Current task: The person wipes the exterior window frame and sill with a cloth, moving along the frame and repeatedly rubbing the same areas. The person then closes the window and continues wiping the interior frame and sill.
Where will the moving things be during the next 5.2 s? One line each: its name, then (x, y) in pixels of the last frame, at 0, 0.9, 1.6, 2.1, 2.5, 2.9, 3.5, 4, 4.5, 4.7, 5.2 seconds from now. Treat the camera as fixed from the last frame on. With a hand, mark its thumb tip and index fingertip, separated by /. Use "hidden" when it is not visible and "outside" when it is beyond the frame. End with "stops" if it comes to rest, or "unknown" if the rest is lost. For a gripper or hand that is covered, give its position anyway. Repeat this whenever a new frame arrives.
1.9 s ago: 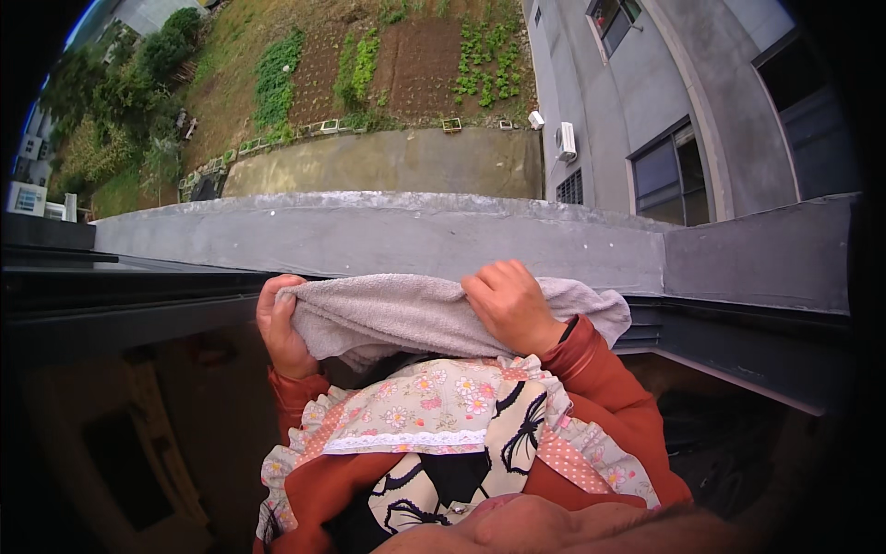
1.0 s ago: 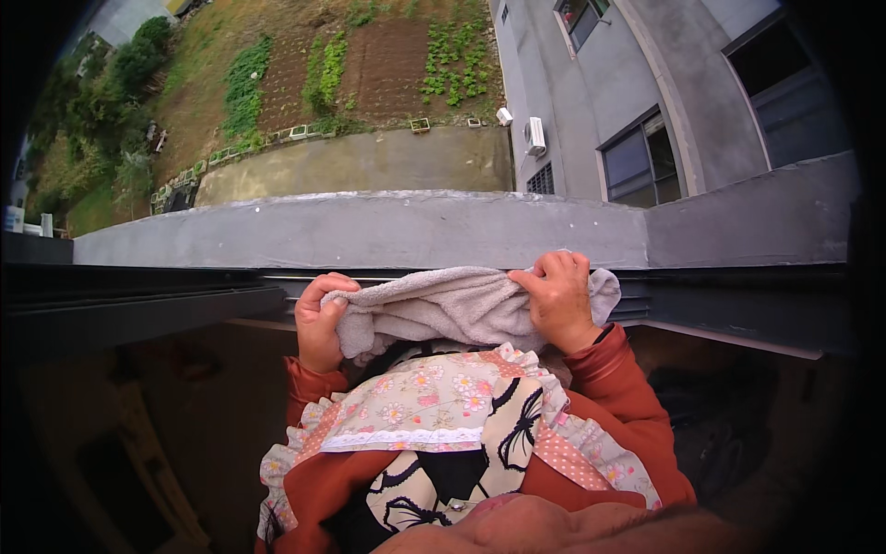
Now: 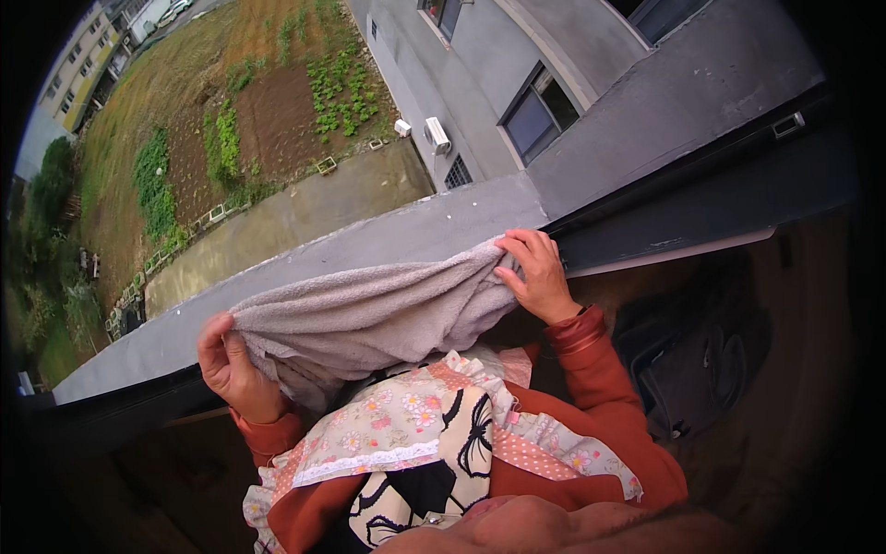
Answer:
light grey cloth: (377, 316) (386, 362) (426, 305) (420, 315) (425, 310) stops
left hand: (233, 332)/(227, 322) (287, 422)/(278, 433) (339, 344)/(335, 317) (313, 350)/(317, 344) (315, 340)/(318, 335) stops
right hand: (504, 267)/(504, 244) (564, 269)/(556, 263) (533, 251)/(527, 241) (528, 257)/(525, 252) (555, 257)/(557, 235) (552, 238)/(558, 222) (548, 244)/(551, 233) (544, 247)/(544, 241) (539, 252)/(542, 239) (539, 254)/(542, 241) (546, 251)/(553, 233)

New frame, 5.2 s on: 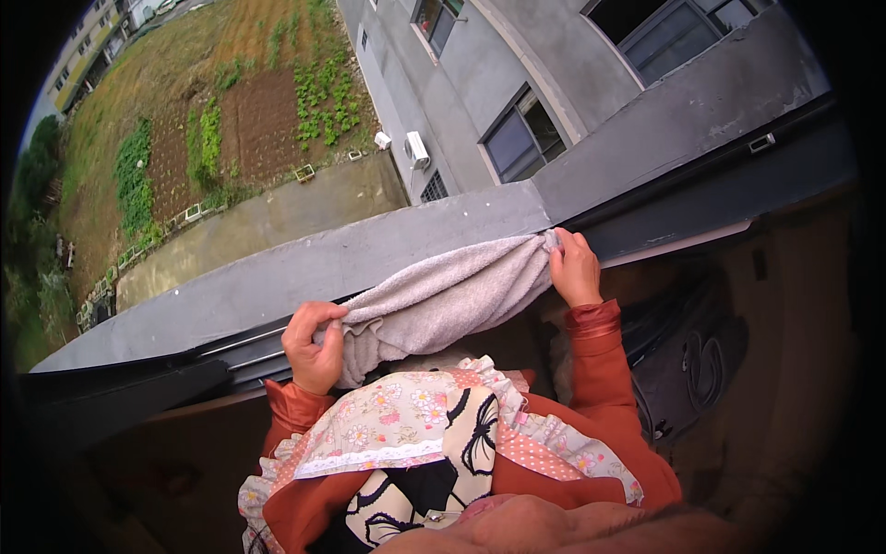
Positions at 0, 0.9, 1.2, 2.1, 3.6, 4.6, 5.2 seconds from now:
light grey cloth: (443, 298) (436, 303) (419, 315) (421, 312) (428, 305) stops
left hand: (334, 321)/(339, 313) (321, 328)/(328, 320) (294, 360)/(298, 358) (294, 368)/(297, 361) (319, 343)/(326, 333) stops
right hand: (548, 251)/(554, 235) (553, 245)/(552, 235) (538, 253)/(536, 241) (531, 255)/(539, 241) (540, 247)/(552, 235) (547, 237)/(547, 227) (547, 237)/(546, 234)

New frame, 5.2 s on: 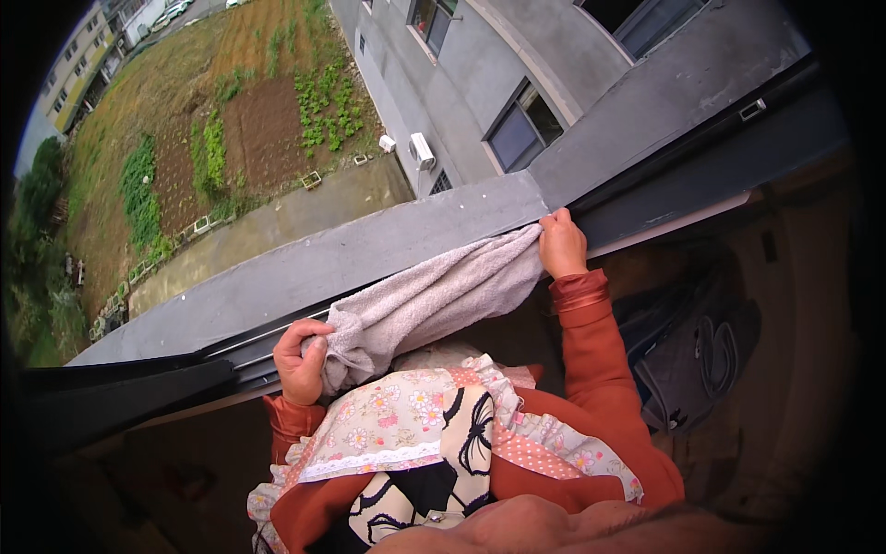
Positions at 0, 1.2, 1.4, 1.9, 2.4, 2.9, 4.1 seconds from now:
right hand: (547, 227)/(547, 224) (548, 237)/(560, 222) (545, 251)/(560, 237) (547, 229)/(551, 222) (544, 236)/(550, 223) (551, 233)/(556, 222) (534, 236)/(534, 236)

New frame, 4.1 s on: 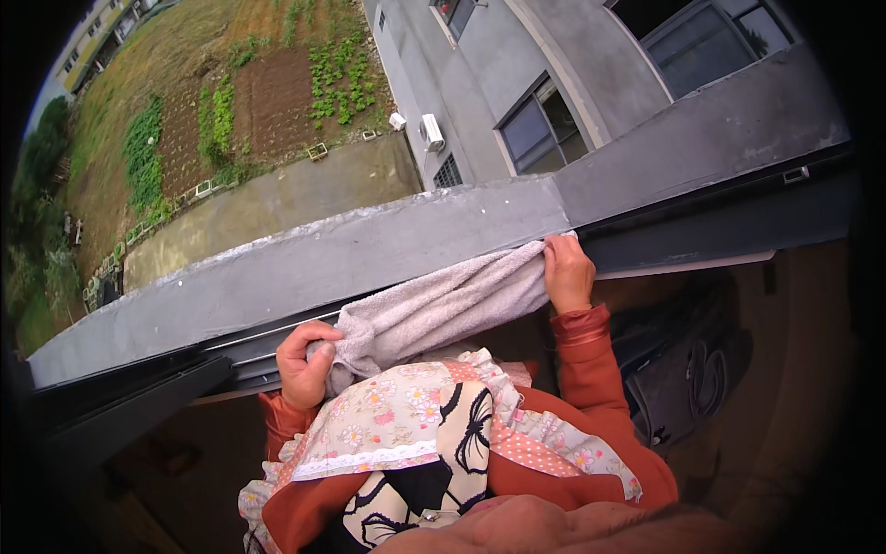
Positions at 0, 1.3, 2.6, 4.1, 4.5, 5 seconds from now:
light grey cloth: (435, 306) (435, 310) (412, 333) (375, 334) (396, 320) (395, 322)
left hand: (327, 348)/(335, 337) (327, 346)/(335, 335) (248, 436)/(246, 433) (307, 369)/(285, 354) (349, 351)/(338, 346) (338, 346)/(330, 349)
right hand: (550, 247)/(550, 247) (527, 262)/(529, 249) (511, 249)/(541, 251) (485, 263)/(484, 262) (477, 260)/(476, 259) (463, 269)/(465, 270)

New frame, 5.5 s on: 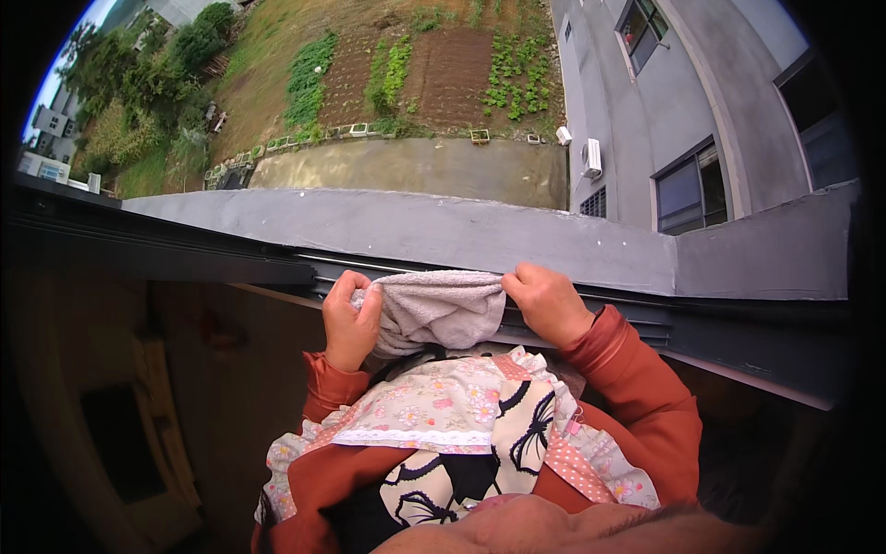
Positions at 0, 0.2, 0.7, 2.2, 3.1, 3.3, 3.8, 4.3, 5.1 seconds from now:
light grey cloth: (432, 307) (380, 307) (357, 323) (387, 333) (385, 327) (390, 333) (390, 339) (390, 352) (388, 362)
left hand: (372, 285)/(365, 291) (316, 279)/(315, 290) (325, 323)/(317, 326) (354, 316)/(345, 320) (350, 315)/(342, 318) (352, 318)/(343, 321) (350, 322)/(342, 325) (347, 334)/(340, 337) (346, 345)/(339, 349)
right hand: (517, 293)/(516, 291) (446, 282)/(444, 281) (376, 274)/(373, 267) (318, 273)/(318, 269) (341, 291)/(325, 282) (339, 292)/(329, 285) (334, 295)/(334, 289) (329, 308)/(330, 305) (325, 318)/(329, 312)

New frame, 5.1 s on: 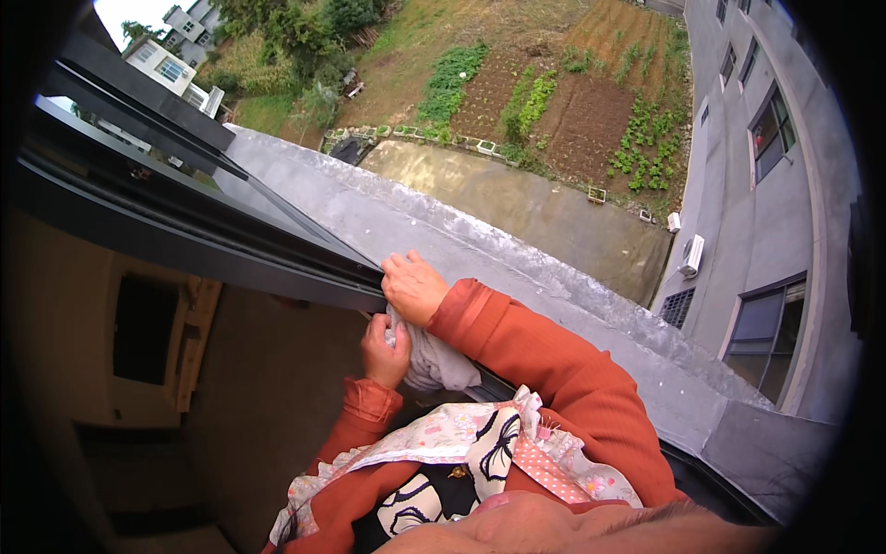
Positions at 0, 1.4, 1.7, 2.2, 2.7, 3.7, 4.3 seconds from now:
light grey cloth: (432, 357) (434, 351) (431, 345) (434, 342) (437, 337) stops
left hand: (401, 325)/(393, 325) (413, 327)/(404, 329) (410, 319)/(402, 320) (410, 317)/(403, 319) (411, 315)/(404, 317) stops
right hand: (393, 292)/(399, 289) (405, 295)/(407, 285) (401, 280)/(403, 274) (402, 277)/(403, 271) (410, 283)/(411, 280) (411, 285)/(413, 281) (417, 285)/(415, 279)

